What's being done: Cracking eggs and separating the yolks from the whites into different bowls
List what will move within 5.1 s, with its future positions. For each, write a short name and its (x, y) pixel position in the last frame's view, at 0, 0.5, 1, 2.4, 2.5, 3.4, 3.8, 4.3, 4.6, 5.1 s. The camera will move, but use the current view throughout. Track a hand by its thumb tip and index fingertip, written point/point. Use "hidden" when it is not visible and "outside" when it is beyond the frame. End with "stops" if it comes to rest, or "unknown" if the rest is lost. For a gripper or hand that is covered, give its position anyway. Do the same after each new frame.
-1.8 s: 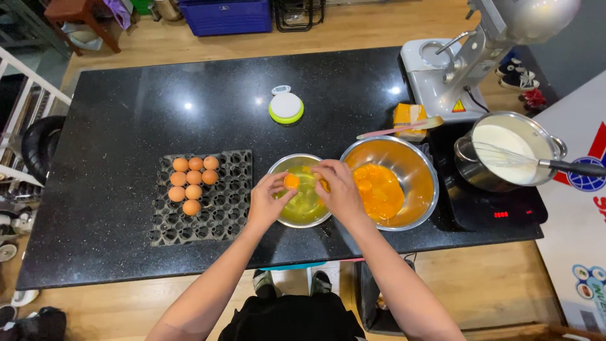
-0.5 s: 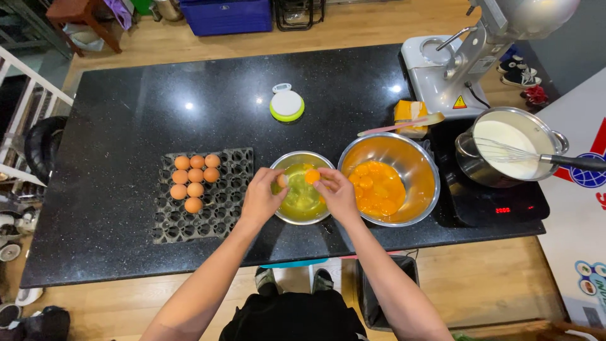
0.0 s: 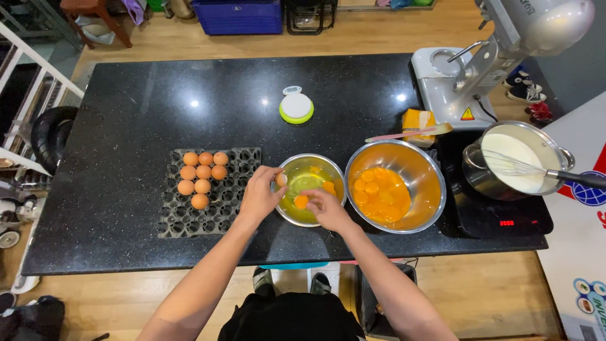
cracked brown egg: (297, 196) (288, 194) (322, 177) hidden hidden hidden hidden hidden hidden hidden
brown egg: (219, 172) (219, 172) (219, 172) (214, 164) (220, 162) (323, 193) (315, 194) (306, 185) stops
left hand: (283, 188)/(282, 170) (279, 187)/(274, 169) (325, 185)/(318, 165) (218, 176)/(211, 159) (226, 171)/(219, 159) (306, 203)/(302, 194) (307, 200)/(311, 181) (303, 192)/(303, 180) (300, 194)/(298, 183) (295, 186)/(295, 179)
right hand: (307, 205)/(300, 191) (297, 204)/(293, 187) (371, 190)/(369, 178) (393, 230)/(398, 217) (356, 217)/(356, 206) (322, 204)/(322, 185) (310, 198)/(316, 182) (306, 191)/(311, 180) (304, 193)/(305, 181) (311, 183)/(310, 170)

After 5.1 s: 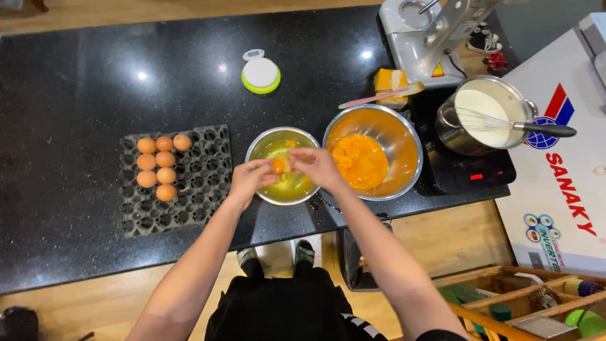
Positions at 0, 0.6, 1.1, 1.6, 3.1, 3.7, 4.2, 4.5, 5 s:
brown egg: (283, 165) (284, 155) (281, 159) (281, 155) (277, 154) (282, 148) (299, 126) (347, 145) (363, 148)
left hand: (273, 167)/(272, 159) (272, 158)/(271, 151) (272, 160)/(270, 152) (260, 145)/(250, 129) (270, 158)/(265, 144) (274, 153)/(269, 139) (290, 132)/(283, 119) (340, 145)/(342, 127) (350, 147)/(352, 133)
right hand: (290, 163)/(288, 148) (309, 146)/(308, 134) (294, 169)/(291, 152) (292, 166)/(287, 147) (294, 158)/(282, 143) (296, 155)/(286, 137) (317, 134)/(305, 115) (360, 149)/(352, 133) (376, 159)/(373, 137)

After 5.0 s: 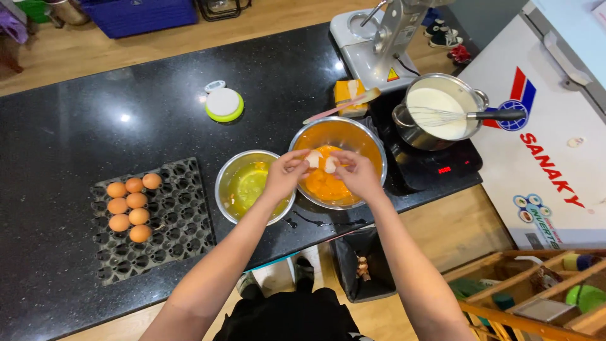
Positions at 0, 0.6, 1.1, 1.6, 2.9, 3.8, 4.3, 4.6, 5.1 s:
brown egg: (322, 162) (254, 185) (370, 248) hidden hidden hidden hidden hidden hidden
brown egg: (151, 181) (151, 181) (154, 182) (245, 199) (254, 191) (251, 193) (250, 188) (253, 187) (248, 181)
left hand: (309, 162)/(309, 149) (219, 184)/(213, 180) (156, 191)/(151, 169) (252, 210)/(236, 182) (253, 201)/(245, 186) (250, 199)/(245, 188) (248, 196)/(240, 182) (249, 196)/(240, 178) (230, 181)/(227, 167)
right hand: (337, 170)/(330, 149) (256, 192)/(251, 171) (374, 255)/(375, 235) (363, 239)/(359, 224) (253, 201)/(255, 183) (251, 199)/(250, 186) (261, 188)/(259, 175) (265, 187)/(263, 176) (264, 183)/(262, 173)

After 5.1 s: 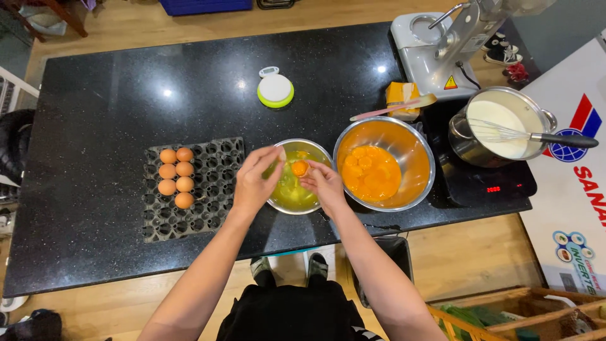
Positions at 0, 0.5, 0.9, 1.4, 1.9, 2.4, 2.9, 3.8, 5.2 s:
brown egg: (296, 166) (296, 163) (291, 164) (292, 159) (294, 163) (300, 156) (303, 159) (296, 166) (342, 151)
left hand: (282, 163)/(283, 148) (289, 176)/(282, 160) (283, 174)/(279, 159) (280, 168)/(276, 153) (286, 172)/(282, 155) (279, 174)/(279, 159) (289, 171)/(286, 155) (284, 179)/(281, 166) (278, 180)/(275, 169)
right hand: (308, 171)/(307, 161) (306, 167)/(306, 151) (300, 170)/(302, 152) (307, 164)/(312, 146) (297, 168)/(306, 156) (310, 161)/(318, 147) (315, 165)/(318, 151) (309, 169)/(305, 152) (354, 158)/(350, 137)

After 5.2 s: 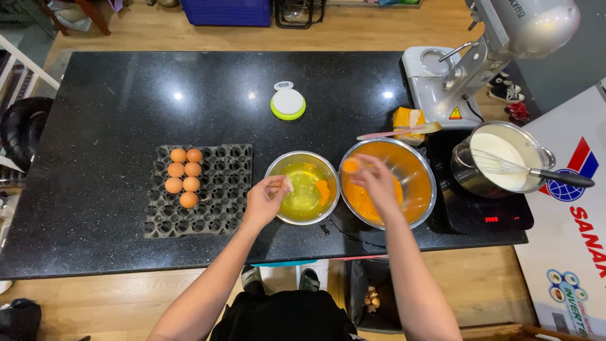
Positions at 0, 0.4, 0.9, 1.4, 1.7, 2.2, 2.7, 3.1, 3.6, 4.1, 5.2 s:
brown egg: (350, 167) (370, 180) (388, 195) hidden hidden hidden hidden hidden hidden hidden hidden
brown egg: (178, 155) (178, 155) (178, 155) (178, 155) (178, 155) (176, 155) (229, 157) (309, 196) (310, 191) (299, 186) (302, 190)
left hand: (286, 188)/(283, 178) (309, 183)/(307, 170) (389, 201)/(388, 178) (196, 195)/(176, 192) (189, 175)/(175, 171) (180, 152)/(175, 153) (223, 156)/(212, 151) (299, 197)/(301, 186) (303, 204)/(302, 187) (294, 194)/(294, 180) (299, 191)/(299, 183)
right hand: (361, 174)/(359, 154) (365, 184)/(367, 171) (391, 201)/(396, 186) (441, 281)/(450, 275) (411, 225)/(418, 209) (349, 197)/(349, 190) (309, 198)/(311, 183) (305, 205)/(308, 184) (304, 197)/(313, 182) (300, 195)/(302, 182) (304, 194)/(303, 180)

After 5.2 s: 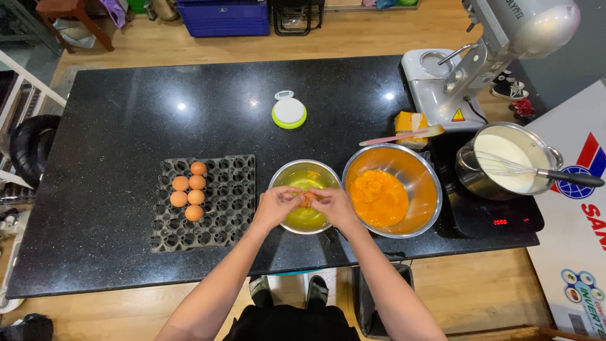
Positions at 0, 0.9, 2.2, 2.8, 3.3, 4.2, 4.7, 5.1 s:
brown egg: (307, 199) (304, 191) (306, 191) (311, 184) (311, 188) (304, 191) (311, 190) (366, 179)
left hand: (303, 200)/(303, 192) (295, 190)/(294, 182) (300, 190)/(300, 182) (298, 167)/(298, 155) (301, 188)/(302, 183) (289, 185)/(290, 182) (296, 183)/(296, 182) (348, 174)/(350, 169)
right hand: (309, 202)/(307, 189) (314, 198)/(315, 181) (306, 200)/(311, 179) (311, 200)/(317, 181) (313, 198)/(316, 175) (318, 204)/(317, 181) (325, 197)/(332, 178) (380, 187)/(394, 174)

